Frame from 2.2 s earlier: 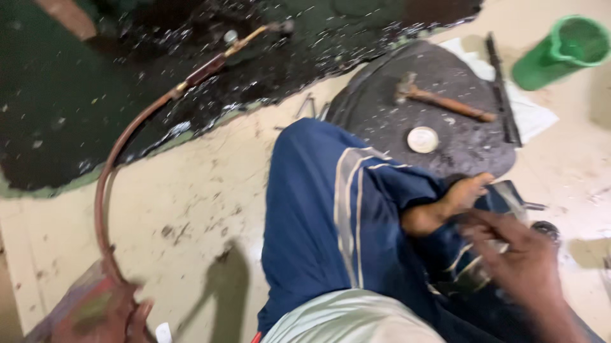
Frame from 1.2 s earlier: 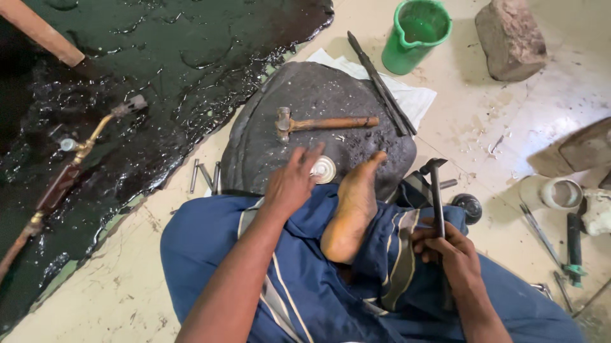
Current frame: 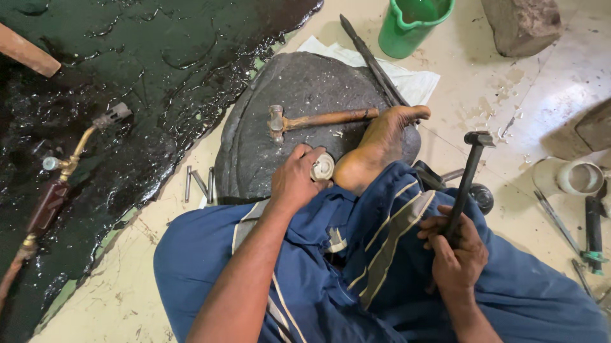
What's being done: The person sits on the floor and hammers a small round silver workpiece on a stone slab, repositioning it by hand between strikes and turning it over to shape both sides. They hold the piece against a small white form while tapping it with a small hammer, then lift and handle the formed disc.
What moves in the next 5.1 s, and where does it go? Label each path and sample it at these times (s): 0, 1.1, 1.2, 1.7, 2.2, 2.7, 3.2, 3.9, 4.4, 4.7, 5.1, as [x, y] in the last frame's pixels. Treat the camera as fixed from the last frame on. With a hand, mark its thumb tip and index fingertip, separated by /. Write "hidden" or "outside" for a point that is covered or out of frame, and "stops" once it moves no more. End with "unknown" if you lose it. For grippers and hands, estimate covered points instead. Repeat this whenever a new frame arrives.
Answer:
small black metal hammer: [461, 198] [464, 200] [466, 201] [462, 197] [454, 201] [399, 216] [408, 218] [399, 219] [393, 215] [382, 206] [380, 243]
small steel punch: hidden hidden hidden hidden [307, 148] [299, 148] [317, 160] [318, 162] [313, 159] [322, 164] [326, 165]
left hand: [330, 186]/[323, 150] [324, 193]/[319, 151] [325, 191]/[316, 151] [318, 188]/[306, 143] [309, 154]/[311, 140] [307, 154]/[307, 149] [318, 161]/[317, 153] [322, 167]/[320, 160] [312, 163]/[315, 159] [311, 171]/[324, 156] [312, 174]/[325, 157]
right hand: [440, 232]/[442, 208] [440, 236]/[444, 211] [442, 235]/[446, 211] [435, 237]/[438, 212] [432, 231]/[436, 208] [395, 230]/[393, 210] [403, 230]/[403, 213] [395, 233]/[393, 213] [388, 230]/[389, 205] [381, 223]/[386, 194] [379, 247]/[373, 227]

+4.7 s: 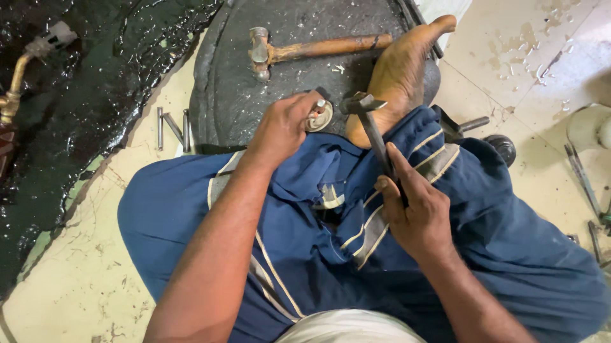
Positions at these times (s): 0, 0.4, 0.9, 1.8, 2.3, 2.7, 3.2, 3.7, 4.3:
small black metal hammer: [385, 160] [379, 200] [375, 236] stops
round silver disc: [318, 115] [318, 115] [318, 115] [318, 115] [318, 115] [327, 130] [218, 75] [338, 112] [328, 113]
small steel punch: [318, 108] [323, 109] [302, 106] [300, 127] [299, 139] [323, 108] [200, 78] [320, 100] [297, 95]
round black metal die: [500, 151] [500, 151] [498, 151] [509, 157] [521, 150] [507, 121] [255, 101] [240, 105] [240, 105]
left hand: [305, 115]/[321, 97] [307, 119]/[323, 99] [308, 116]/[306, 89] [314, 221]/[319, 215] [312, 155]/[309, 132] [321, 118]/[319, 103] [211, 74]/[203, 74] [325, 93]/[319, 85] [294, 115]/[296, 87]
right hand: [383, 179]/[391, 146] [377, 203]/[373, 181] [487, 149]/[513, 121] [481, 156]/[503, 146] [497, 147]/[543, 140] [481, 124]/[532, 102] [309, 122]/[277, 104] [348, 102]/[347, 84] [331, 105]/[340, 97]

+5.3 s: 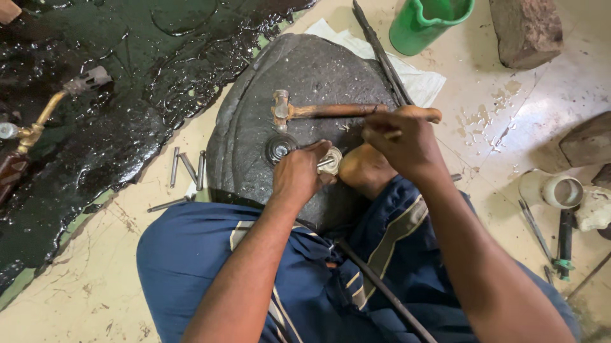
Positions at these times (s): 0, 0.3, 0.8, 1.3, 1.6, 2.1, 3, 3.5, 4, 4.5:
small black metal hammer: [373, 279] [373, 279] [387, 266] [423, 228] [403, 203] [383, 196] [371, 192] [377, 185] [382, 177] [385, 172]
small steel punch: [326, 162] [323, 160] [321, 137] [318, 143] [320, 147] [323, 150] [322, 152] [322, 149] stops
left hand: [331, 180]/[329, 142] [328, 177]/[321, 138] [324, 146]/[321, 132] [327, 149]/[320, 142] [327, 152]/[320, 147] [315, 154]/[321, 148] stops
right hand: [366, 134]/[370, 120] [370, 246]/[371, 229] [382, 277]/[381, 255] [420, 242]/[420, 208] [398, 221]/[404, 188] [385, 214]/[387, 185] [381, 214]/[380, 185] [384, 210]/[383, 184] [385, 202]/[385, 174] [385, 197]/[383, 168]

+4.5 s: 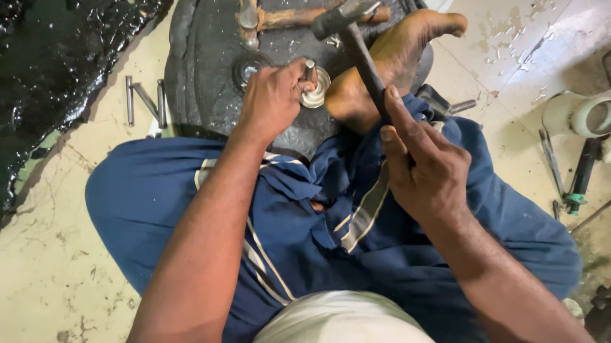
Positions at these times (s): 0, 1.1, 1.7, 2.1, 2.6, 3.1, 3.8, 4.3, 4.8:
small black metal hammer: [380, 95] [424, 127] [425, 127] [416, 125] [415, 128] [422, 127] [413, 125] [381, 128] [367, 129]
small steel punch: [308, 71] [327, 78] [317, 69] [311, 67] [310, 69] [303, 60] [308, 76] [314, 75] [314, 74]
left hand: [307, 80]/[307, 74] [325, 63]/[315, 53] [308, 73]/[324, 63] [305, 68]/[320, 60] [305, 72]/[319, 62] [310, 63]/[310, 52] [303, 82]/[315, 73] [297, 81]/[315, 72] [295, 81]/[314, 70]
right hand: [381, 130]/[380, 92] [424, 158]/[436, 124] [425, 163]/[437, 126] [417, 162]/[430, 125] [416, 164]/[429, 129] [422, 162]/[436, 127] [414, 161]/[425, 124] [381, 157]/[391, 126] [378, 157]/[385, 127]

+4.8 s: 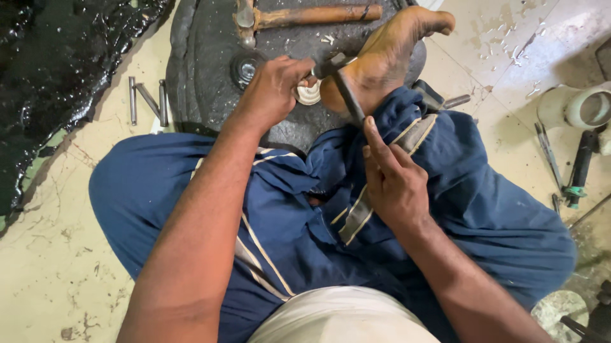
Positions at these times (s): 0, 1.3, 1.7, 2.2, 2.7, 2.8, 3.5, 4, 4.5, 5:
small black metal hammer: [363, 124] [356, 113] [381, 107] [378, 100] [373, 98] [367, 104] [370, 94] [374, 90] [403, 108] [414, 109]
small steel punch: [311, 73] [303, 74] [302, 69] [301, 70] [300, 71] [301, 71] [301, 70] [299, 68] [311, 78] [316, 76]
left hand: [293, 81]/[311, 70] [301, 78]/[304, 74] [299, 80]/[304, 74] [300, 80]/[305, 74] [298, 82]/[301, 75] [299, 82]/[301, 75] [302, 81]/[303, 76] [305, 80]/[304, 73] [302, 58]/[300, 68] [307, 65]/[312, 65]
right hand: [375, 152]/[381, 122] [372, 145]/[372, 109] [377, 136]/[380, 101] [380, 133]/[378, 101] [378, 133]/[374, 93] [378, 136]/[373, 96] [373, 128]/[371, 90] [380, 122]/[381, 83] [410, 142]/[418, 108] [416, 146]/[427, 111]

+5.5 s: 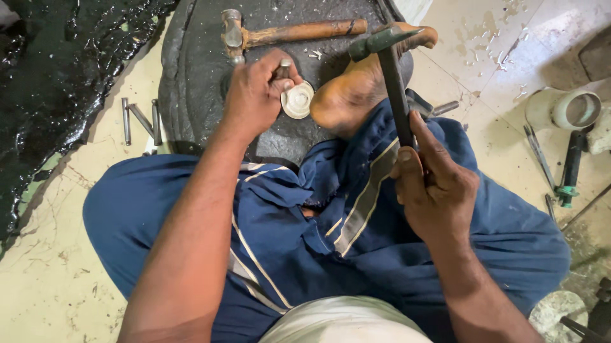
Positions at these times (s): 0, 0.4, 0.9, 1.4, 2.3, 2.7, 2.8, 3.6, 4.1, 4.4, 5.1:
small black metal hammer: [401, 114] [404, 113] [382, 121] [368, 120] [359, 117] [362, 109] [360, 111] [391, 110] [413, 134] [412, 134] [419, 135]
small steel punch: [284, 70] [296, 86] [300, 89] [295, 88] [295, 82] [293, 84] [294, 81] [281, 47] [303, 89] [309, 98] [285, 73]
left hand: [294, 79]/[292, 72] [301, 89]/[299, 83] [300, 94]/[301, 84] [301, 93]/[296, 85] [300, 92]/[294, 84] [300, 92]/[295, 78] [300, 91]/[294, 80] [279, 72]/[281, 61] [301, 70]/[290, 77] [303, 82]/[300, 84] [291, 87]/[288, 75]
right hand: [405, 152]/[416, 116] [407, 150]/[417, 113] [383, 151]/[388, 120] [376, 151]/[372, 119] [372, 143]/[366, 114] [373, 142]/[365, 105] [373, 141]/[365, 105] [396, 142]/[401, 109] [418, 166]/[424, 134] [416, 167]/[423, 134] [422, 167]/[429, 135]

